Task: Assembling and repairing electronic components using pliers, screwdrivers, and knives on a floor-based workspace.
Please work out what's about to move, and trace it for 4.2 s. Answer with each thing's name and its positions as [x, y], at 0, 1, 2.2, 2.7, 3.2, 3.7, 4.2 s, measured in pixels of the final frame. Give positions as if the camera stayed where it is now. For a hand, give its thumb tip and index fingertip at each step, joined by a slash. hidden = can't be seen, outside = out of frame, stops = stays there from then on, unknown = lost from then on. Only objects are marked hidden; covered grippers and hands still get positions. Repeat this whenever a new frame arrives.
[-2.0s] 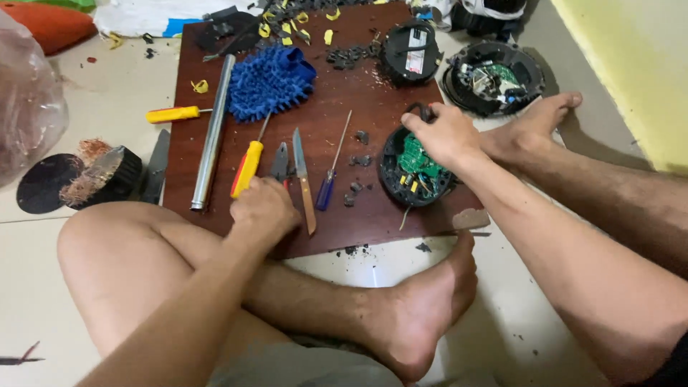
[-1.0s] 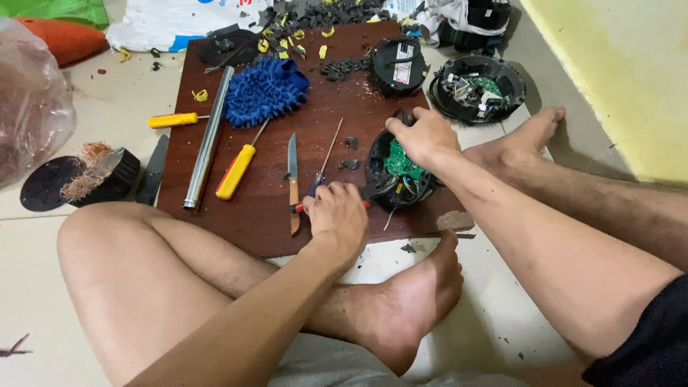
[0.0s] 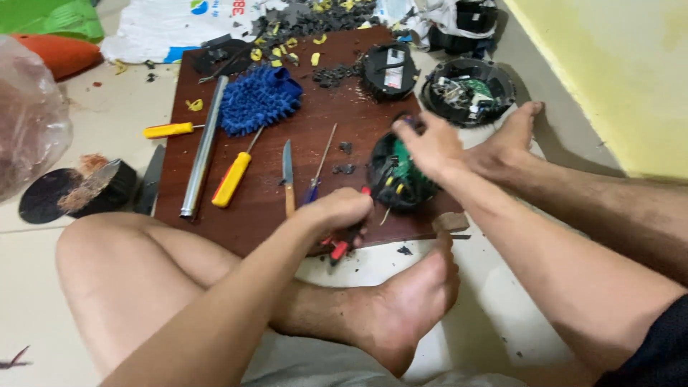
red and black pliers: [353, 224] [324, 212] [324, 216] [329, 221] [334, 229] [330, 203] [352, 200]
round black housing with green circuit board and yellow parts: [403, 170] [425, 148] stops
small dark coil component: hidden [380, 173] [371, 196] [368, 211] [366, 219] hidden hidden
left hand: [363, 211]/[367, 222] [316, 231]/[319, 221] [318, 233]/[318, 208] [325, 230]/[325, 207] [328, 241]/[326, 215] [334, 223]/[323, 214] [371, 221]/[358, 217]
right hand: [399, 124]/[409, 129] [385, 175]/[382, 169] [369, 191]/[380, 192] [364, 207]/[378, 202] [363, 217]/[374, 209] [355, 235]/[373, 215] [343, 258]/[346, 240]

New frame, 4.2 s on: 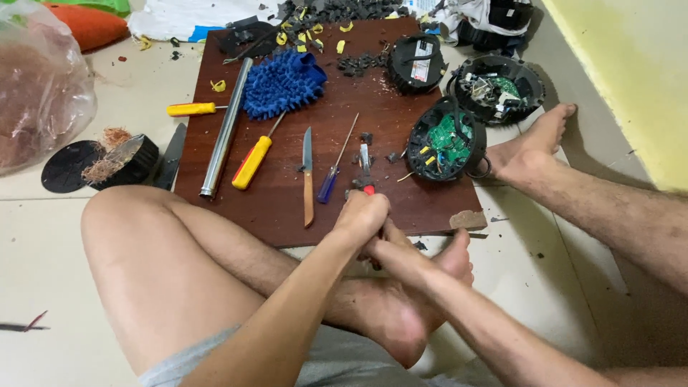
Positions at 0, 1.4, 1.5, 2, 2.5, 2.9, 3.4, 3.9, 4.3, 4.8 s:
red and black pliers: [368, 190] [291, 179] [285, 176] [277, 194] stops
blue-handled screwdriver: [335, 167] [335, 167] [335, 167] [330, 165] [278, 160] [289, 166] stops
small dark coil component: hidden hidden hidden hidden hidden hidden [351, 202] [365, 210] [370, 205] [357, 204]
left hand: [384, 212]/[370, 208] [297, 186]/[278, 185] [295, 179]/[269, 178] [326, 191]/[312, 180] [279, 197]/[264, 192] [342, 190]/[344, 180] [356, 212]/[348, 194] [365, 221]/[361, 204] [369, 222]/[367, 204] [358, 211]/[352, 197]
right hand: [355, 248]/[358, 230] [366, 186]/[372, 181] [346, 192]/[358, 168] [357, 193]/[356, 178] [378, 135]/[369, 117] [373, 147]/[378, 139] [370, 193]/[366, 185] [372, 211]/[364, 200] [376, 203]/[373, 199] [363, 185]/[362, 185]

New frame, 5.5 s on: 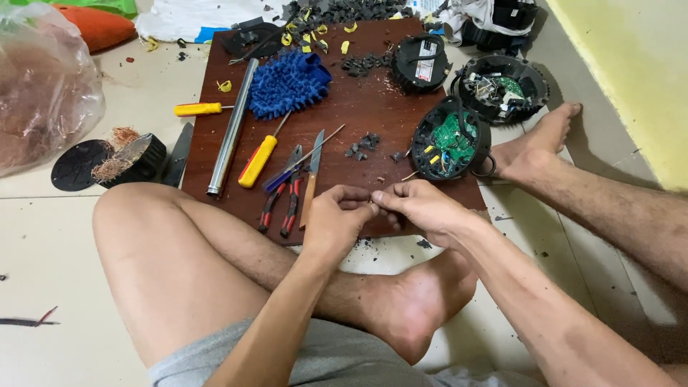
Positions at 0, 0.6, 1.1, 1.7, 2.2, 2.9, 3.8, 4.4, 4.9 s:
small dark coil component: [373, 202] [362, 198] [368, 200] [371, 200] [349, 207] [360, 201] [352, 202] [337, 200] [332, 200]
thin copper wire strand: hidden hidden hidden hidden [376, 190] hidden [378, 187] [376, 177] [418, 175]
left hand: [376, 212]/[368, 197] [361, 206]/[360, 195] [367, 209]/[365, 195] [364, 206]/[371, 194] [351, 212]/[348, 201] [356, 204]/[355, 190] [353, 206]/[346, 198] [333, 203]/[330, 198] [323, 205]/[326, 199]
right hand: [375, 195]/[382, 210] [377, 162]/[379, 169] [379, 199]/[377, 199] [381, 191]/[373, 202] [446, 143]/[441, 147] [371, 199]/[370, 216] [452, 109]/[436, 109] [419, 140]/[419, 153] [576, 83]/[579, 86]

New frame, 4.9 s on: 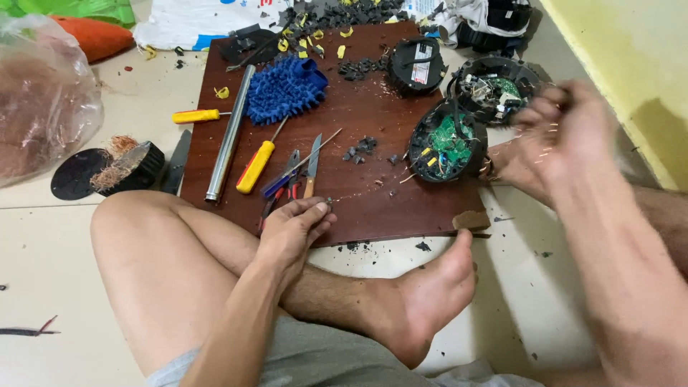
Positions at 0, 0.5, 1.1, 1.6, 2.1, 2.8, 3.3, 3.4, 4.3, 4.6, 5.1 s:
small dark coil component: [329, 202] [352, 214] [338, 201] [335, 207] [340, 198] [361, 183] hidden hidden hidden hidden hidden
thin copper wire strand: [414, 177] [358, 215] [383, 197] [368, 196] [375, 196] [380, 190] [384, 251] [381, 259] hidden hidden hidden
left hand: [319, 208]/[323, 202] [351, 217]/[351, 212] [332, 200]/[335, 204] [328, 204]/[339, 214] [340, 193]/[348, 201] [354, 176]/[363, 183] [389, 213]/[399, 217] [382, 220]/[389, 225] [372, 199]/[386, 209] [373, 184]/[387, 200] [358, 173]/[374, 192]
right hand: [568, 84]/[571, 88] [363, 204]/[364, 212] [390, 180]/[386, 181] [375, 191]/[377, 196] [400, 151]/[399, 156] [403, 164]/[413, 157] [376, 151]/[362, 168] [366, 171]/[351, 163] [371, 175]/[375, 188] [362, 177]/[369, 194] [378, 173]/[372, 164]

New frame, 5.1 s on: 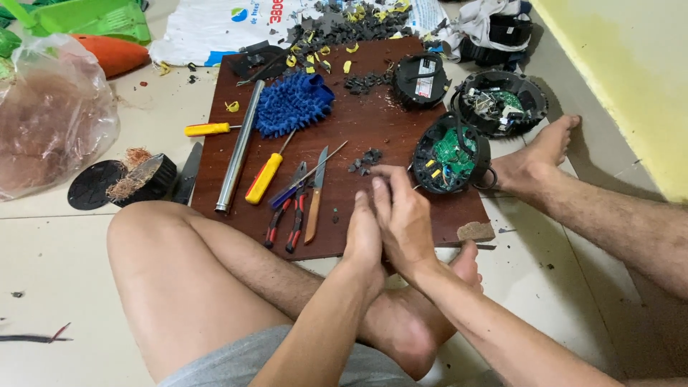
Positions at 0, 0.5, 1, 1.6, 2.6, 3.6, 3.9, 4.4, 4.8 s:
small dark coil with copper wire: hidden hidden hidden [381, 195] [381, 195] [380, 193] [380, 193] [359, 212] [354, 207]
left hand: [357, 184]/[374, 202] [379, 182]/[388, 199] [297, 193]/[313, 210] [35, 154]/[93, 168] [342, 219]/[342, 226] [343, 238]/[339, 239] [344, 225]/[344, 225] [357, 212]/[356, 205] [351, 207]/[351, 202]
right hand: [377, 183]/[370, 174] [360, 197]/[364, 193] [379, 176]/[368, 193] [378, 209]/[371, 222] [554, 49]/[536, 67] [383, 194]/[386, 184] [381, 197]/[381, 189] [365, 215]/[362, 209] [362, 208]/[359, 205]

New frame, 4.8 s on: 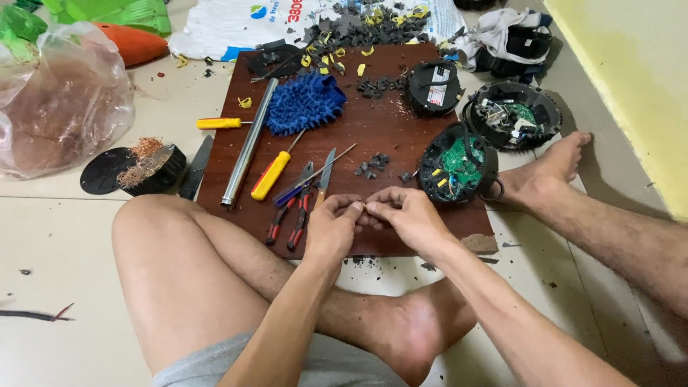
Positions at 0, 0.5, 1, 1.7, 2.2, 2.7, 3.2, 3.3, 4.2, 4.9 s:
small dark coil with copper wire: [363, 205] [368, 203] [360, 204] [368, 202] [358, 198] [330, 205] [349, 195] [300, 199] [394, 213] [340, 201]
left hand: [360, 206]/[360, 200] [364, 201]/[367, 201] [351, 199]/[356, 202] [361, 203]/[361, 203] [349, 188]/[352, 193] [328, 199]/[325, 202] [336, 193]/[334, 196] [289, 195]/[291, 198] [391, 216]/[387, 216] [331, 202]/[336, 197]
right hand: [371, 207]/[367, 204] [371, 198]/[368, 203] [370, 190]/[368, 206] [372, 200]/[370, 209] [394, 178]/[388, 187] [427, 136]/[434, 137] [405, 168]/[415, 184] [491, 129]/[576, 124] [396, 195]/[391, 200] [489, 165]/[454, 134]

